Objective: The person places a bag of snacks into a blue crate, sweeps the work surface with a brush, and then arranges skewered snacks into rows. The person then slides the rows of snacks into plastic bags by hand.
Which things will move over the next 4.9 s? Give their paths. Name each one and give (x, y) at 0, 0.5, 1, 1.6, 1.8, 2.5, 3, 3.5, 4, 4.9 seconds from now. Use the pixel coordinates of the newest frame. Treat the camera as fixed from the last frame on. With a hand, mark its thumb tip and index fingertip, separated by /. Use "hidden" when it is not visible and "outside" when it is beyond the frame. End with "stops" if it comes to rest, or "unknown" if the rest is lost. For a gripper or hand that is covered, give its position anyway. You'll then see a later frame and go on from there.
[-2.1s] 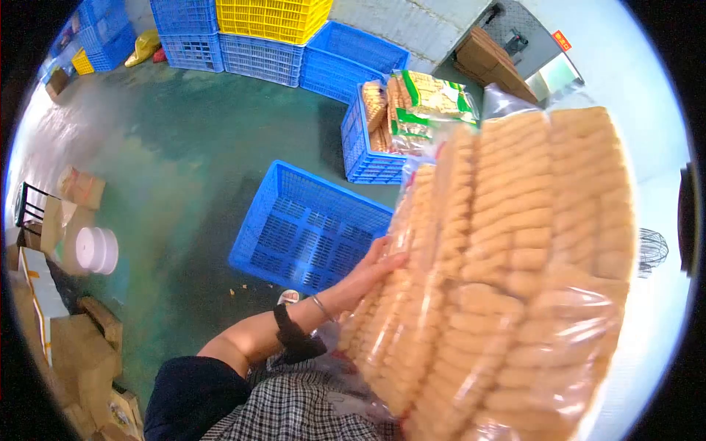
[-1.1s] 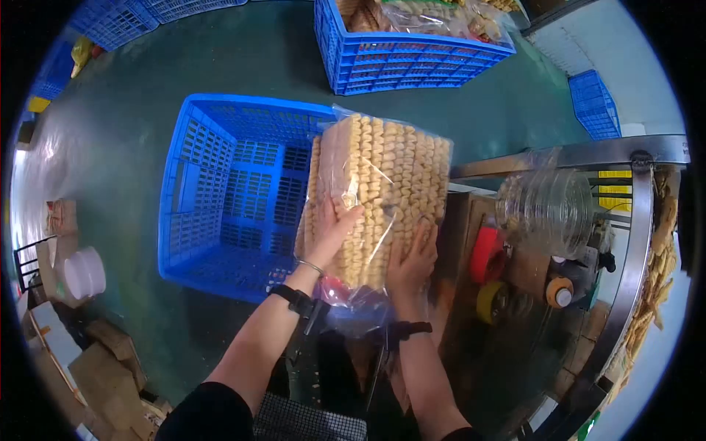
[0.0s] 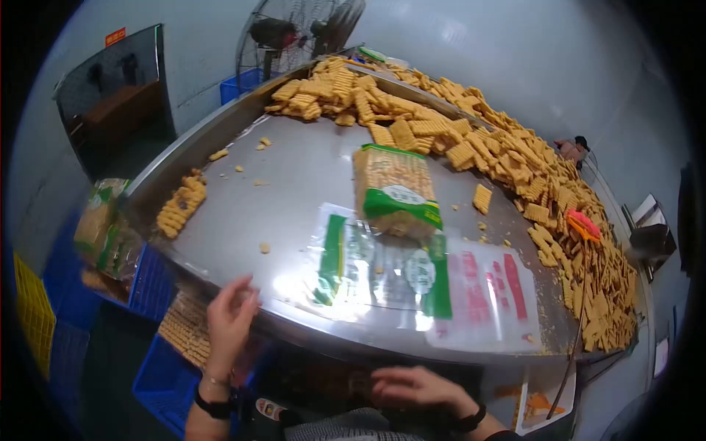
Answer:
filled green-label snack bag: (396, 190) (396, 190) (392, 184) (243, 204) (262, 195) stops
long-handled red and orange brush: (584, 234) (584, 234) (584, 234) (584, 234) (584, 234) (590, 230) (549, 100) (427, 42) (385, 53) (365, 63)
left hand: (254, 296)/(249, 277) (381, 202)/(355, 192) (380, 199)/(372, 189) (203, 232)/(199, 217) (215, 222)/(208, 188) (529, 267)/(536, 241) (577, 253)/(568, 235) (457, 143)/(444, 138) (435, 154)/(419, 154) (416, 163)/(403, 164)
right hand: (387, 390)/(375, 376) (463, 217)/(457, 215) (412, 190)/(408, 195) (314, 284)/(300, 270) (420, 345)/(393, 338) (559, 373)/(560, 375) (567, 334)/(563, 333) (509, 236)/(505, 251) (462, 199)/(459, 212) (484, 259)/(483, 263)

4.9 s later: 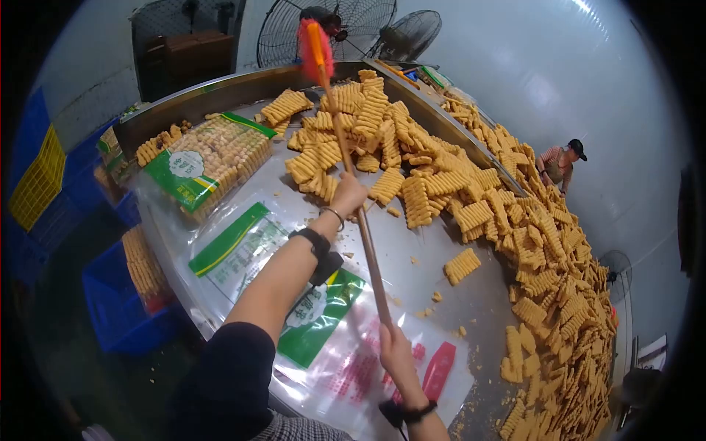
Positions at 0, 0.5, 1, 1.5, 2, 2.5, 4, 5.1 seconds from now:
long-handled red and orange brush: (317, 52) (385, 148) (373, 109) (361, 73) (410, 150) hidden (564, 296) (564, 296)
ridged golden snack skewer: hidden hidden (322, 133) (322, 133) (322, 133) (322, 133) (316, 142) (524, 299)
ridged golden snack skewer: hidden hidden hidden hidden hidden hidden (445, 196) outside
left hand: (364, 184)/(352, 181) (453, 284)/(449, 283) unknown
right hand: (383, 334)/(386, 337) outside unknown

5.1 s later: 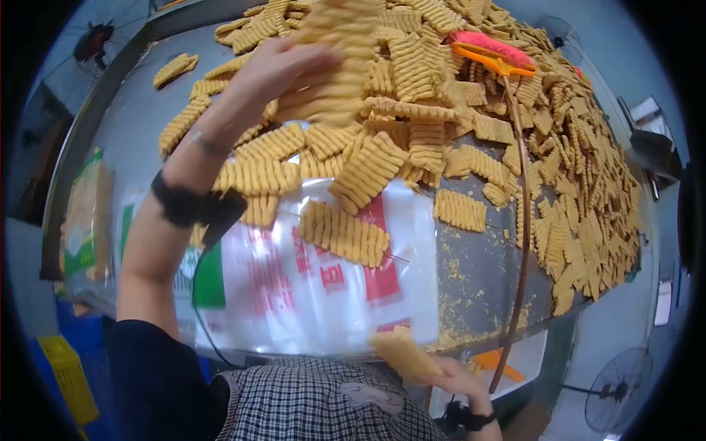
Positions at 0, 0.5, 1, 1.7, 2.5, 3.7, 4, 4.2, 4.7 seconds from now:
long-handled red and orange brush: (493, 55) (493, 55) (493, 55) (493, 55) (493, 55) (493, 55) (495, 58) (512, 60) (577, 110)
ridged golden snack skewer: (331, 64) (193, 196) (223, 264) (285, 320) (219, 303) (281, 303) stops
ridged golden snack skewer: (405, 355) (478, 309) (433, 297) (375, 322) (394, 286) (394, 318) (396, 315) stops
left hand: (326, 51)/(329, 58) (186, 187)/(193, 180) (208, 265)/(210, 221) (286, 283)/(283, 240) (211, 272)/(174, 231) (349, 313)/(350, 307) stops
right hand: (424, 383)/(417, 371) (474, 333)/(473, 317) (478, 300)/(446, 288) (379, 306)/(380, 282) (429, 276)/(419, 248) (486, 198)/(492, 200) (507, 246)/(510, 246) (508, 266)/(509, 268) (520, 175)/(521, 163)

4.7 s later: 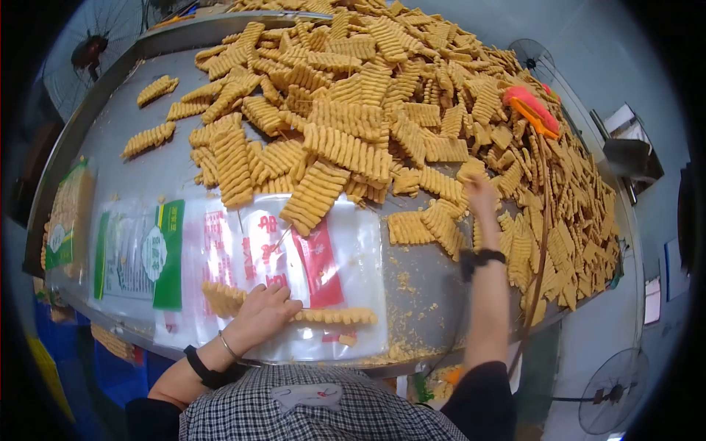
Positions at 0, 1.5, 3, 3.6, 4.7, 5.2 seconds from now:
ridged golden snack skewer: (225, 300) (203, 305) (216, 322) stops
ridged golden snack skewer: (334, 316) (321, 306) (289, 318) stops
ridged golden snack skewer: hidden hidden (318, 316) (333, 351) (476, 274) (422, 238)
left hand: (288, 317)/(292, 311) (278, 310)/(277, 307) (303, 274)/(302, 266) (319, 302)/(318, 301) outside outside
right hand: (469, 187)/(471, 174) (361, 172)/(355, 140) (300, 297)/(299, 268) (312, 327)/(307, 302) (484, 256)/(491, 261) (407, 237)/(419, 235)

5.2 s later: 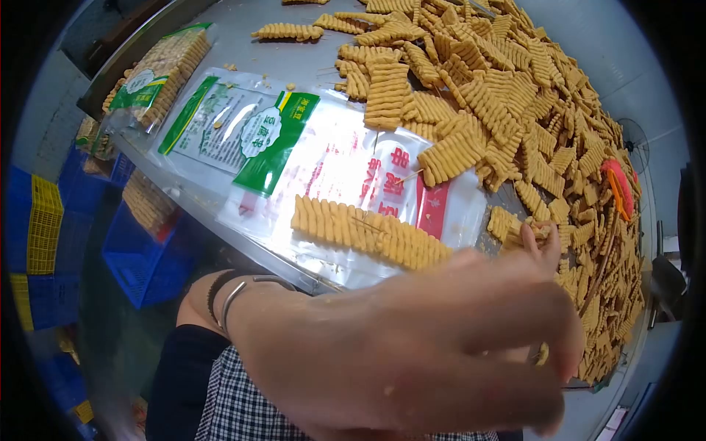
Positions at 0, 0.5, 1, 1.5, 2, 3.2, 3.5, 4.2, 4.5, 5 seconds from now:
ridged golden snack skewer: (334, 223) (325, 216) (331, 218) (325, 217) (327, 210) (313, 196) (324, 198) (326, 201) (328, 206) (320, 198)
ridged golden snack skewer: (414, 247) (417, 253) (426, 268) (426, 274) (421, 281) (408, 255) (419, 266) (417, 286) (421, 275) (429, 256)
ridged golden snack skewer: (535, 234) (491, 269) (418, 218) (432, 259) (427, 269) hidden hidden hidden hidden hidden
ridged golden snack skewer: (387, 96) (387, 96) (387, 96) (387, 96) (384, 91) (382, 72) (382, 76) (358, 190) (356, 191) hidden
ridged golden snack skewer: hidden hidden hidden hidden hidden (356, 60) (356, 60) (356, 60) (359, 67) (433, 196)
left hand: (525, 388)/(559, 324) (389, 247)/(387, 221) (396, 254)/(410, 236) (391, 250)/(393, 244) (393, 256)/(399, 251) (389, 227)/(405, 202) (395, 237)/(404, 226) (399, 249)/(408, 241) (400, 249)/(408, 243) (394, 227)/(419, 198)
right hand: (526, 227)/(533, 230) (492, 251)/(504, 228) (420, 223)/(432, 203) (455, 144)/(469, 152) (386, 108)/(378, 90) (417, 232)/(426, 227) (381, 80)/(365, 71) (374, 160)/(375, 159) (370, 87)/(368, 65) (442, 232)/(432, 216)

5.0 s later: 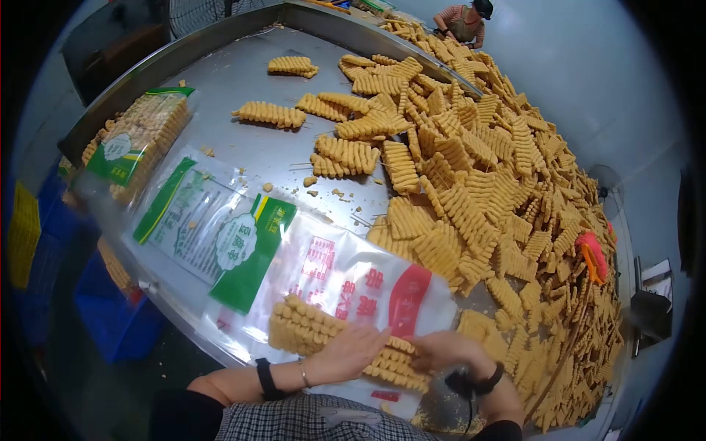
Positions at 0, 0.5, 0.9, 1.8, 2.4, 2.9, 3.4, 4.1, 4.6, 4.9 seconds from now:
ridged golden snack skewer: (298, 338) (299, 337) (312, 331) (316, 344) (316, 343) (335, 351) hidden hidden hidden hidden
ridged golden snack skewer: (397, 377) (398, 386) (398, 392) (410, 389) (402, 397) (415, 407) hidden hidden hidden hidden
ridged golden snack skewer: (400, 168) (399, 158) (358, 297) (348, 315) (348, 317) hidden hidden hidden hidden hidden
ridged golden snack skewer: hidden hidden hidden (489, 257) (474, 278) (382, 317) (382, 325) (378, 326) stops
left hand: (366, 354)/(391, 329) (370, 358)/(395, 338) (375, 366)/(400, 350) (382, 379)/(411, 340) (376, 379)/(410, 350) (395, 380)/(430, 361) (384, 388)/(427, 355) (346, 385)/(379, 339) (253, 112)/(258, 86) (250, 124)/(256, 107)
right hand: (410, 358)/(403, 338) (397, 175)/(412, 161) (387, 304)/(385, 302) (459, 339)/(453, 330) (484, 274)/(491, 260) (410, 344)/(407, 331) (401, 390)/(414, 349) (404, 394)/(399, 352) (401, 381)/(402, 340) (403, 380)/(401, 340)

